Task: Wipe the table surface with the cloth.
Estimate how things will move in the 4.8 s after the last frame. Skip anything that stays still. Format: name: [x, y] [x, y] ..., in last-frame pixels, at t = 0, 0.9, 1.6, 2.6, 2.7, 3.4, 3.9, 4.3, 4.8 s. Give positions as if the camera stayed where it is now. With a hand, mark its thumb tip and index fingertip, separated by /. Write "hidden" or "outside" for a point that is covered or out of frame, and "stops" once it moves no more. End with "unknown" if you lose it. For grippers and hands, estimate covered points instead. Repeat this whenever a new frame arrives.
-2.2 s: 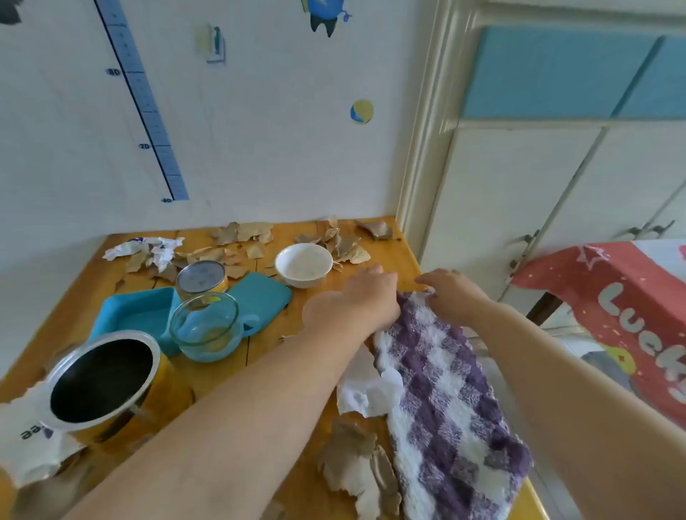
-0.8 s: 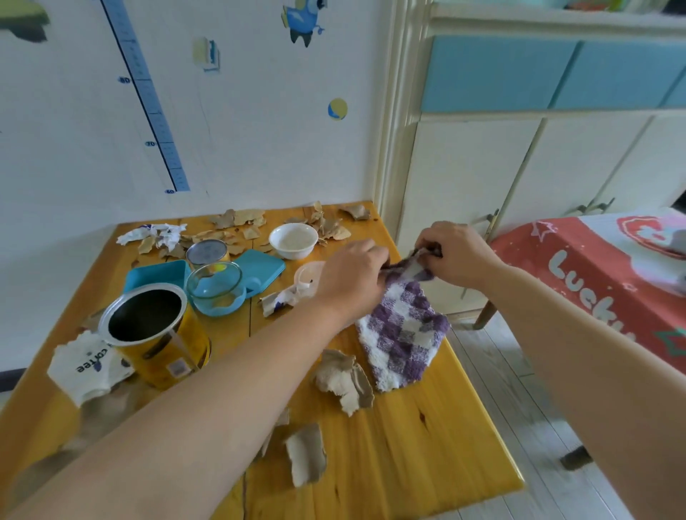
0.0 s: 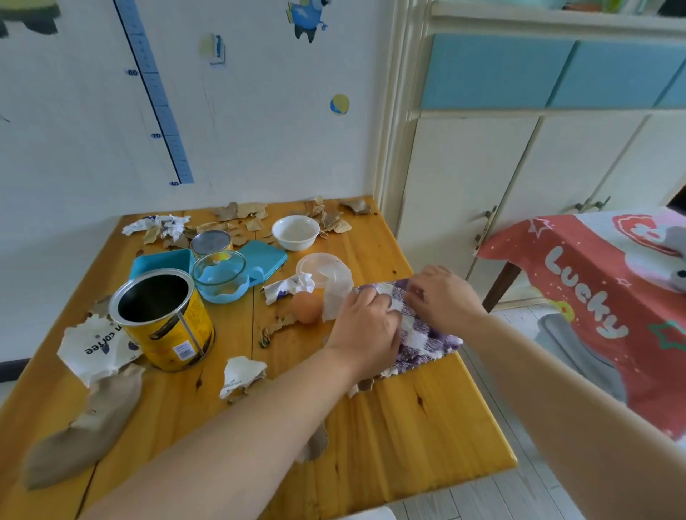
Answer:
purple and white checkered cloth: [413, 332] [363, 339] [374, 323] [351, 285] [347, 284] [370, 260] [358, 240] [343, 256] [347, 263]
small crumpled white paper: [288, 286] [288, 286] [288, 286] [288, 286] [288, 286] [344, 248] [339, 230] [320, 247] [325, 262]
left hand: [395, 323]/[389, 319] [327, 293]/[321, 270] [270, 309]/[266, 295] [271, 299]/[268, 275] [271, 294]/[265, 275] [274, 291]/[261, 272] [275, 294]/[258, 270] [275, 296]/[259, 274] [278, 286]/[268, 262]
right hand: [404, 289]/[410, 300] [352, 303]/[346, 294] [361, 295]/[357, 280] [329, 260]/[323, 254] [324, 269]/[319, 261] [385, 235]/[385, 231] [367, 226]/[361, 217] [336, 242]/[324, 231] [350, 239]/[337, 226]

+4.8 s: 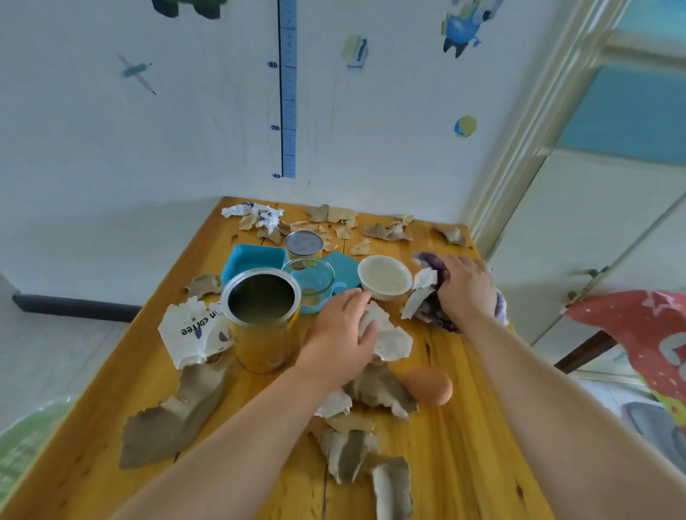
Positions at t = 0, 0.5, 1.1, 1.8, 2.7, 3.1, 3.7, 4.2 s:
purple and white checkered cloth: [439, 297] [428, 264] [459, 255] [420, 241] [358, 229] [363, 254] [353, 255] [275, 205]
torn brown paper scraps: [334, 218] [334, 218] [334, 218] [334, 218] [311, 222] [310, 227] [282, 221] [265, 216]
left hand: [377, 312]/[367, 281] [299, 222]/[305, 218] [240, 209]/[251, 218] [260, 233]/[248, 211] [249, 223]/[240, 207] [250, 220]/[241, 204] [244, 217]/[241, 207] [239, 213]/[229, 195]
right hand: [451, 273]/[437, 255] [445, 238]/[437, 220] [477, 231]/[474, 217] [421, 219]/[409, 216] [344, 211]/[334, 207] [340, 238]/[320, 233] [339, 236]/[316, 231] [264, 183]/[249, 186]

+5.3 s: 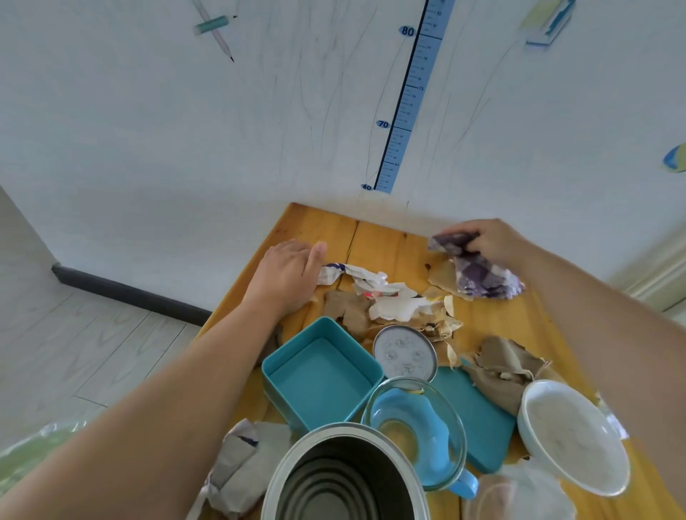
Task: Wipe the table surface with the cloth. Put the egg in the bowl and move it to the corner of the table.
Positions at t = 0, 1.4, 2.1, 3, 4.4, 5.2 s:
purple and white checkered cloth: [477, 270] [479, 263] [506, 320] [577, 379] outside outside
small white bowl: [573, 437] [573, 437] [573, 437] [573, 437] [573, 437] [587, 447]
left hand: [319, 241]/[318, 258] [335, 269]/[326, 263] [340, 264]/[325, 260] [343, 268]/[327, 260] outside/[620, 468] [634, 496]/[552, 383]
right hand: [473, 249]/[440, 235] [486, 237]/[453, 219] [502, 299]/[465, 285] [590, 371]/[550, 341] outside outside

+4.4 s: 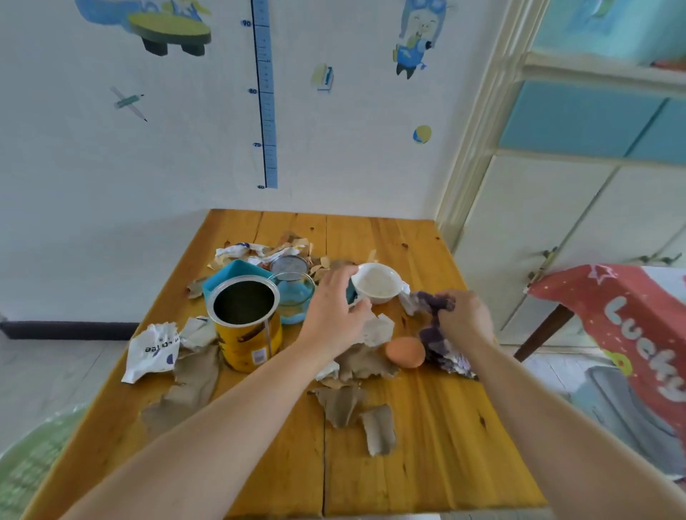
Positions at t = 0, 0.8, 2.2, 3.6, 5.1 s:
purple and white checkered cloth: [442, 338] [440, 323] stops
brown egg: [405, 352] [404, 354] [369, 290] [413, 236] [401, 215]
small white bowl: [376, 282] [382, 282] [373, 290] [413, 235] [399, 215]
left hand: [369, 294]/[360, 263] [399, 292]/[361, 256] [400, 315]/[349, 241] [391, 285]/[368, 260] [387, 283]/[367, 262]
right hand: [445, 314]/[432, 297] [394, 346]/[394, 324] [363, 301]/[365, 277] [400, 245]/[414, 221] [388, 217]/[406, 195]

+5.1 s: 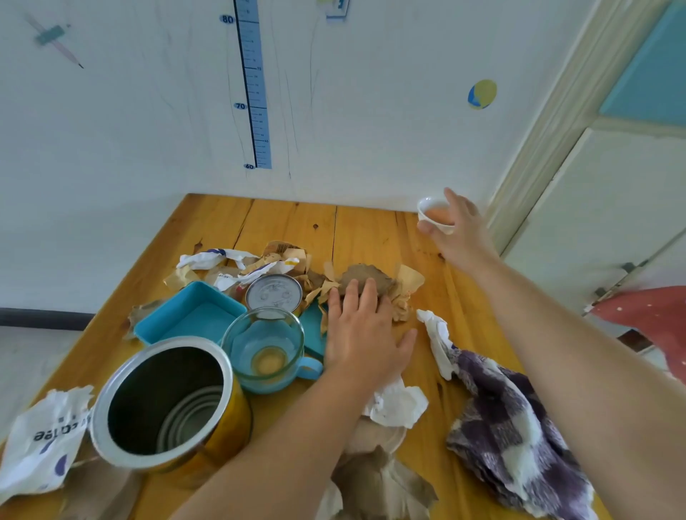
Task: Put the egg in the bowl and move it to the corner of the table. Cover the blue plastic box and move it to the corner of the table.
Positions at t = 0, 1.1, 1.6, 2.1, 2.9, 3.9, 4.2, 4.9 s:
blue plastic box: [191, 317] [191, 317] [188, 309] [208, 303] [211, 312] [223, 273] [223, 264] [260, 286]
blue plastic box lid: [313, 327] [313, 327] [335, 343] [335, 334] [340, 330] [256, 231] [226, 235] [262, 250]
left hand: [414, 321]/[386, 283] [167, 267]/[180, 280] [190, 320]/[159, 269] [221, 336]/[194, 273] [221, 352]/[199, 270] [255, 310]/[178, 184] [263, 295]/[165, 172] [206, 245]/[225, 211]
right hand: [420, 217]/[448, 185] [349, 351]/[344, 324] [341, 351]/[347, 325] [332, 365]/[348, 320] [334, 357]/[357, 316] [251, 241]/[306, 229] [207, 271]/[274, 233] [251, 287]/[285, 224]

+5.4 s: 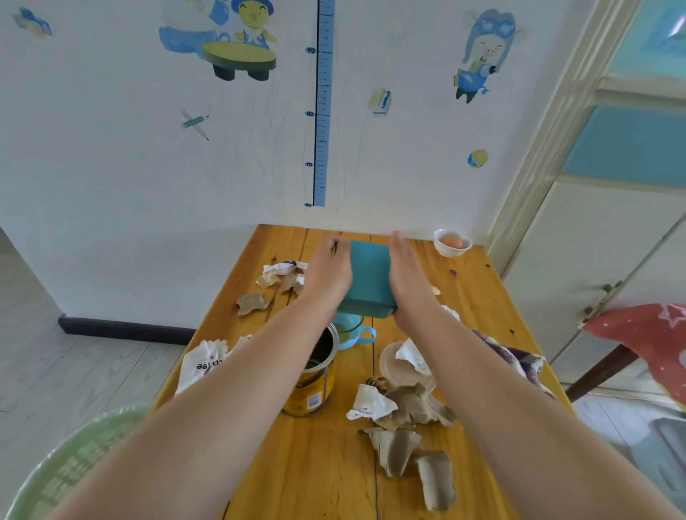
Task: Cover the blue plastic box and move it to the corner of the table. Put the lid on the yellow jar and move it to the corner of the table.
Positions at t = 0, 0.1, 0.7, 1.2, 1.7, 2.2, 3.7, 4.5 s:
blue plastic box: [368, 284] [376, 281] [371, 266] [421, 249] [412, 249] [407, 244] [403, 237] [403, 237]
blue plastic box lid: [369, 270] [376, 269] [370, 253] [422, 239] [412, 242] [409, 238] [403, 230] [403, 230]
left hand: [341, 236]/[352, 249] [348, 234]/[357, 250] [338, 224]/[349, 240] [374, 233]/[375, 238] [345, 248]/[349, 253] [316, 269]/[314, 258] [298, 245]/[302, 245] [306, 304]/[305, 286]
right hand: [390, 231]/[375, 241] [402, 235]/[379, 254] [385, 265]/[385, 264] [434, 245]/[441, 252] [422, 244]/[435, 251] [421, 242]/[431, 249] [386, 248]/[379, 244] [375, 348]/[381, 332]

